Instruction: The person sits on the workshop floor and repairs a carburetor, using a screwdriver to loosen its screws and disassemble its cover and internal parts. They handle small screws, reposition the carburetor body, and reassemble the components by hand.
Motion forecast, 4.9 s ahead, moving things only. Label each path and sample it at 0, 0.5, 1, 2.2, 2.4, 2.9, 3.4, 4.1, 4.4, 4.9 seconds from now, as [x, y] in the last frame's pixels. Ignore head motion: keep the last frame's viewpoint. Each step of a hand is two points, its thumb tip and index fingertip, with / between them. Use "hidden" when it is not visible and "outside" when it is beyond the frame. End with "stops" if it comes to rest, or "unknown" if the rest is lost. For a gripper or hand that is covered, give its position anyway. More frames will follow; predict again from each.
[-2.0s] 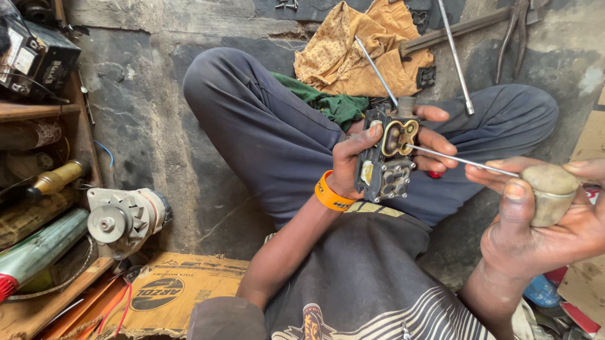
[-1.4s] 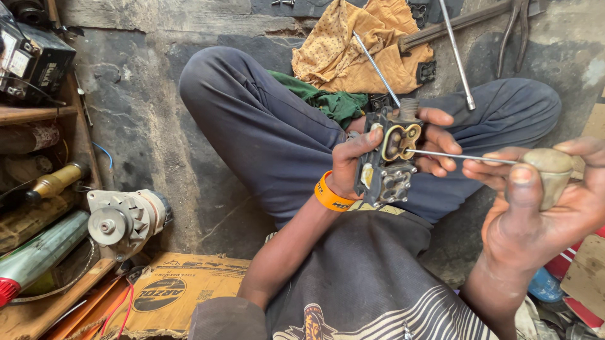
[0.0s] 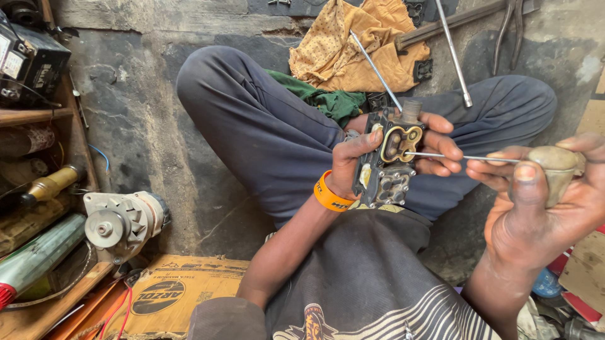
black carburetor body: [388, 159] [386, 158] [385, 160] [370, 155] [364, 157] [343, 161] [342, 159] [358, 162] [368, 164] [372, 157]
screwdriver with stubby beige handle: [546, 171] [536, 159] [520, 153] [480, 149] [490, 151] [507, 161] [372, 196] stops
left hand: [374, 133]/[441, 130] [373, 133]/[437, 129] [372, 135]/[437, 132] [350, 128]/[413, 120] [344, 129]/[407, 124] [323, 133]/[381, 125] [348, 134]/[365, 134] [347, 126]/[376, 142] [360, 135]/[379, 135] [359, 138]/[370, 122]
right hand: [526, 163]/[553, 152] [518, 153]/[538, 145] [509, 148]/[523, 139] [495, 135]/[485, 129] [503, 141]/[497, 135] [494, 163]/[510, 151] [382, 169]/[384, 148] [391, 160]/[385, 145] [402, 151]/[397, 142] [399, 150]/[389, 148]

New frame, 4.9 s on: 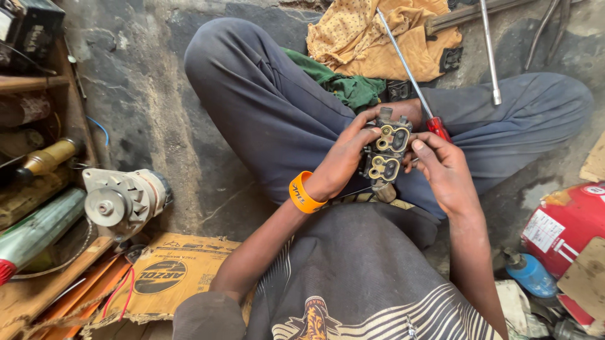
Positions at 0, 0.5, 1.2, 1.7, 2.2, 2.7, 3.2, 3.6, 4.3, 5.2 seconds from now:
black carburetor body: [388, 151] [396, 151] [405, 157] [408, 156] [396, 127] [416, 24] [403, 37] [402, 38] [403, 38] [395, 26]
left hand: [376, 130]/[389, 113] [387, 132]/[397, 110] [402, 154]/[397, 122] [412, 165]/[403, 121] [403, 130]/[396, 96] [422, 35]/outside [414, 49]/[410, 12] [410, 51]/[408, 17] [411, 51]/[410, 14] outside/[400, 6]
right hand: [416, 145]/[405, 141] [425, 146]/[416, 133] [447, 143]/[450, 135] [449, 144]/[449, 138] [438, 137]/[436, 130] [446, 56]/[452, 44] [412, 47]/[424, 35] [411, 47]/[421, 38] [412, 45]/[422, 37] [439, 39]/[433, 36]

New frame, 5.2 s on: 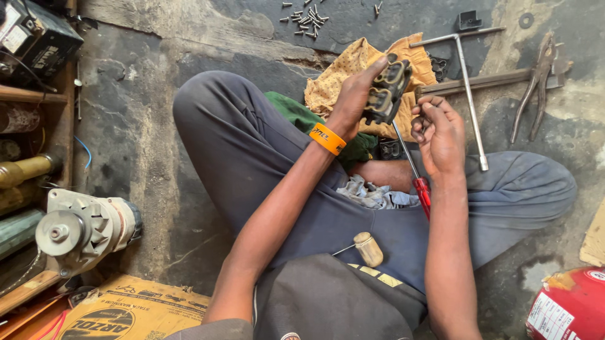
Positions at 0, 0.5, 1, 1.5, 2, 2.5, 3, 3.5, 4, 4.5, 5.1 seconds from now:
black carburetor body: [388, 91] [388, 90] [393, 98] [396, 104] [298, 45] [351, 53] [369, 69] [378, 95] [378, 100] stops
left hand: [381, 60]/[393, 75] [372, 59]/[408, 72] [378, 71]/[405, 80] [385, 74]/[413, 89] [270, 20]/[300, 20] [340, 18]/[323, 14] [361, 31]/[378, 40] [381, 58]/[391, 82] [385, 74]/[385, 84] [390, 78]/[386, 89] [388, 80]/[389, 90]
right hand: [428, 106]/[423, 103] [418, 104]/[410, 104] [414, 122]/[416, 105] [415, 111]/[417, 102] [459, 98]/[445, 109] [391, 99]/[391, 90] [402, 93]/[406, 87] [413, 97]/[414, 87] [394, 103]/[393, 95] [399, 103]/[399, 93] [398, 102]/[399, 99]

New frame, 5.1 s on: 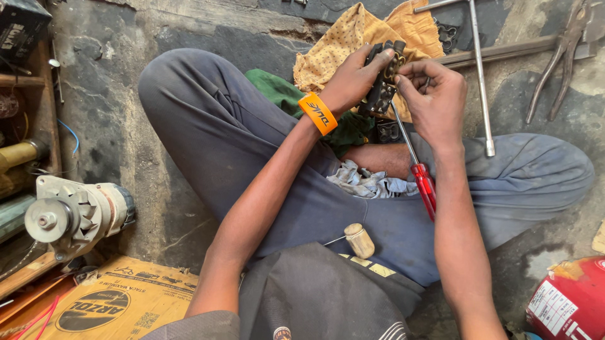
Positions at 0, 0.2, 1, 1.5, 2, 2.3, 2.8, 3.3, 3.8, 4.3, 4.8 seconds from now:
left hand: [389, 52]/[390, 63] [392, 47]/[391, 59] [391, 65]/[385, 58] [388, 55]/[384, 54] [390, 59]/[387, 60] [392, 58]/[388, 59] [387, 57]/[389, 62] [392, 57]/[389, 62] [401, 76]/[394, 64] [392, 63]/[388, 53] [388, 54]/[385, 45]
right hand: [399, 78]/[400, 75] [396, 80]/[398, 72] [422, 69]/[426, 63] [416, 70]/[421, 63] [407, 75]/[413, 65] [406, 75]/[414, 65] [401, 82]/[409, 66] [403, 81]/[410, 65] [401, 86]/[408, 70] [499, 50]/[504, 45] [452, 107]/[461, 81]

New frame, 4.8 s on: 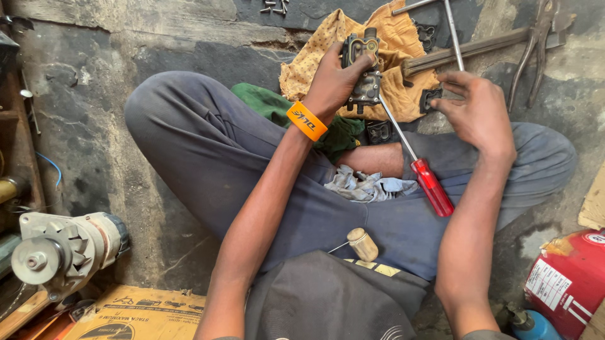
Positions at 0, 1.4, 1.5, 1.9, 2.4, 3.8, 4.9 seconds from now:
black carburetor body: [363, 70] [380, 64] [374, 61] [366, 57] [372, 58] [376, 83] [381, 91]
black square carburetor cover: [425, 34] [425, 34] [425, 34] [425, 34] [425, 34] [440, 75] [442, 81]
left hand: [370, 56]/[366, 48] [385, 46]/[383, 43] [378, 44]/[375, 44] [371, 41]/[366, 44] [376, 40]/[372, 41] [383, 71]/[385, 67] [389, 81]/[390, 69]
right hand: [437, 102]/[442, 76] [424, 119]/[428, 105] [429, 116]/[433, 104] [429, 98]/[436, 84] [431, 84]/[436, 69] [453, 85]/[447, 57] [450, 102]/[457, 58]

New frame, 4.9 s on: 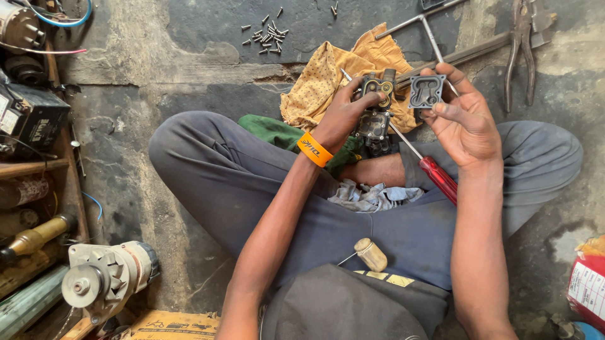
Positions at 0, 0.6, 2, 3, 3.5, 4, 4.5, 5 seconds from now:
black carburetor body: [375, 107] [376, 106] [380, 109] [389, 110] [430, 115] [440, 113] [434, 117] [434, 118]
black square carburetor cover: [426, 92] [429, 91] [434, 89] [437, 90] [449, 83] [456, 87] [453, 92] [454, 95]
left hand: [381, 97]/[382, 86] [374, 84]/[381, 87] [369, 77]/[385, 82] [378, 97]/[387, 93] [417, 99]/[434, 84] [432, 97]/[440, 89] [429, 103]/[429, 90] [433, 107]/[428, 90]
right hand: [440, 109]/[441, 69] [442, 106]/[443, 70] [455, 96]/[452, 74] [456, 100]/[451, 72] [468, 95]/[470, 60] [473, 102]/[479, 65] [464, 111]/[476, 75] [465, 114]/[478, 79]

